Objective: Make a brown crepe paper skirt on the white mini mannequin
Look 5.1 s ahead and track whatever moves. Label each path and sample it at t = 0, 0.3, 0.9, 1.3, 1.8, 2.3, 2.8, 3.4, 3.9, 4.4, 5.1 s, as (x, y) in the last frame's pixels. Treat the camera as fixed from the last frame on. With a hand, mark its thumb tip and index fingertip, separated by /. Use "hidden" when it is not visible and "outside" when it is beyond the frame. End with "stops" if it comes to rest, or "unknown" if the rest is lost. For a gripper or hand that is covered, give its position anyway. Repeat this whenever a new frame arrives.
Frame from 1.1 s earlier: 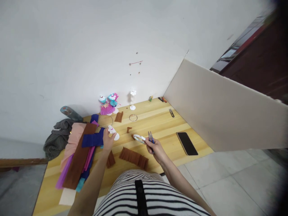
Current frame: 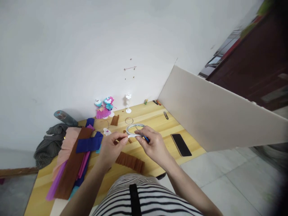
white tape roll: (135, 130) (136, 130) (136, 132) (136, 133) (128, 130) (122, 127) (132, 131) (116, 120) (123, 121) (125, 124) (134, 127)
blue thread snips: (145, 137) (146, 137) (146, 135) (145, 136) (144, 133) (143, 132) (149, 130) (154, 134) (134, 141) (135, 140) (143, 142)
strip of white tape: hidden hidden hidden hidden hidden hidden hidden (134, 127) (138, 129) (134, 131) (140, 134)
left hand: (127, 140)/(128, 138) (129, 140)/(129, 138) (132, 141)/(132, 142) (129, 137)/(129, 141) (126, 133)/(128, 136) (127, 134)/(130, 137) (129, 134)/(130, 137) (106, 120)/(106, 122) (114, 122)/(113, 123) (117, 125)/(116, 126) (128, 125)/(126, 127)
right hand: (138, 136)/(134, 135) (139, 136)/(135, 134) (139, 136)/(136, 136) (139, 137)/(136, 137) (136, 135)/(140, 136) (138, 135)/(141, 140) (145, 133)/(148, 136) (154, 130)/(152, 137) (136, 132)/(132, 142) (138, 131)/(135, 140) (145, 137)/(144, 142)

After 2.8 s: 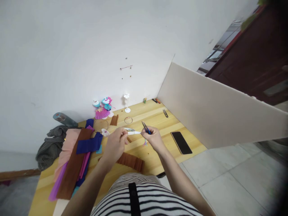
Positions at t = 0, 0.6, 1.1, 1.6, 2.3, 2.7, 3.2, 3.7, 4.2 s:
white tape roll: (127, 131) (111, 121) (119, 122) (121, 124) (132, 126) (134, 126) (134, 127) (129, 132) (125, 140)
blue thread snips: (147, 129) (153, 133) (132, 141) (134, 139) (143, 141) (141, 141) (144, 142) (146, 141) (148, 139)
strip of white tape: hidden (130, 127) (134, 129) (130, 131) (137, 134) (140, 133) (144, 131) (140, 134) (137, 136)
left hand: (125, 135)/(126, 137) (102, 122)/(101, 123) (110, 123)/(109, 124) (113, 126)/(112, 126) (125, 125)/(124, 127) (127, 126)/(126, 127) (127, 126)/(126, 127) (123, 132)/(119, 134) (120, 141)/(117, 144)
right hand: (142, 133)/(144, 136) (151, 129)/(149, 136) (132, 132)/(129, 142) (134, 131)/(132, 140) (143, 136)/(142, 141) (141, 135)/(140, 140) (143, 135)/(144, 142) unknown

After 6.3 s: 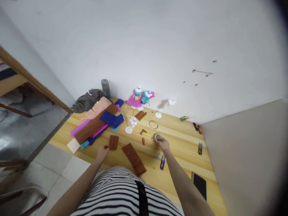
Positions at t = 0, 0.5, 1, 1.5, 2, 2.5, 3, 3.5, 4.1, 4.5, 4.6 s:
white mini mannequin with pink waistband: (132, 125) (132, 125) (132, 125) (132, 125) (131, 125) (147, 106) (145, 112) (144, 116) (137, 108) stops
white tape roll: (159, 138) (159, 138) (159, 139) (163, 142) stops
pleated brown crepe paper piece: (114, 142) (115, 142) (115, 142) (133, 149) (151, 165) (208, 146) (174, 141) (178, 145) (175, 137) (171, 135) (173, 135)

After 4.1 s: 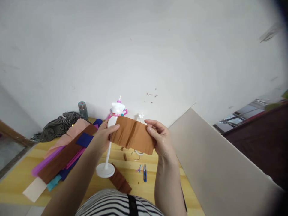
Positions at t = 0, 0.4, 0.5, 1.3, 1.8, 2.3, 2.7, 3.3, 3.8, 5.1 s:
white mini mannequin with pink waistband: (112, 123) (111, 122) (112, 122) (113, 126) (116, 128) (115, 128) (118, 129) (119, 130) (119, 129) (122, 130)
pleated brown crepe paper piece: (133, 135) (131, 135) (132, 135) (127, 136) (127, 137) (125, 135) (127, 137) (128, 140) (129, 141) (135, 129)
left hand: (122, 125)/(122, 119) (120, 125)/(121, 117) (120, 125)/(121, 117) (121, 128)/(122, 121) (125, 130)/(126, 122) (124, 129)/(124, 124) (126, 131)/(127, 124) (126, 130)/(126, 126) (125, 129)/(126, 128) (130, 132)/(122, 123)
right hand: (147, 127)/(146, 123) (147, 128)/(147, 124) (147, 127)/(147, 124) (143, 128)/(141, 125) (134, 130)/(134, 123) (140, 134)/(139, 125) (137, 131)/(135, 123) (135, 129)/(135, 134) (140, 140)/(136, 125) (144, 130)/(143, 131)

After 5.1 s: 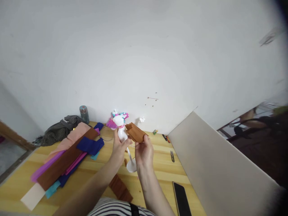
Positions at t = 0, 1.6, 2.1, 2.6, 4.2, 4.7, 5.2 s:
pleated brown crepe paper piece: (136, 133) (134, 155) (134, 153) (135, 156) (133, 149) (132, 157) (130, 158)
right hand: (145, 134)/(144, 136) (136, 141)/(137, 140) (133, 138)/(135, 140) (131, 138)/(133, 141) (132, 140)/(135, 141) (131, 139)/(132, 141) (130, 139)/(132, 143)

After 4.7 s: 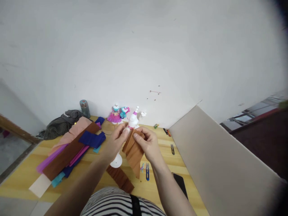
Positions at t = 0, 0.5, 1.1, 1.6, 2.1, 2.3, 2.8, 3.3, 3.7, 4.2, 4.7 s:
pleated brown crepe paper piece: (134, 152) (133, 152) (133, 152) (134, 155) (133, 154) (133, 154) (131, 153) (132, 154) (132, 154) (131, 155) (130, 158)
right hand: (133, 134)/(134, 136) (132, 135)/(135, 138) (134, 135)/(136, 139) (134, 135)/(137, 140) (134, 138)/(138, 142) (136, 138)/(136, 140) (134, 140)/(131, 131) (137, 139)/(134, 138) (134, 135)/(135, 138) (134, 134)/(135, 138) (133, 138)/(135, 142)

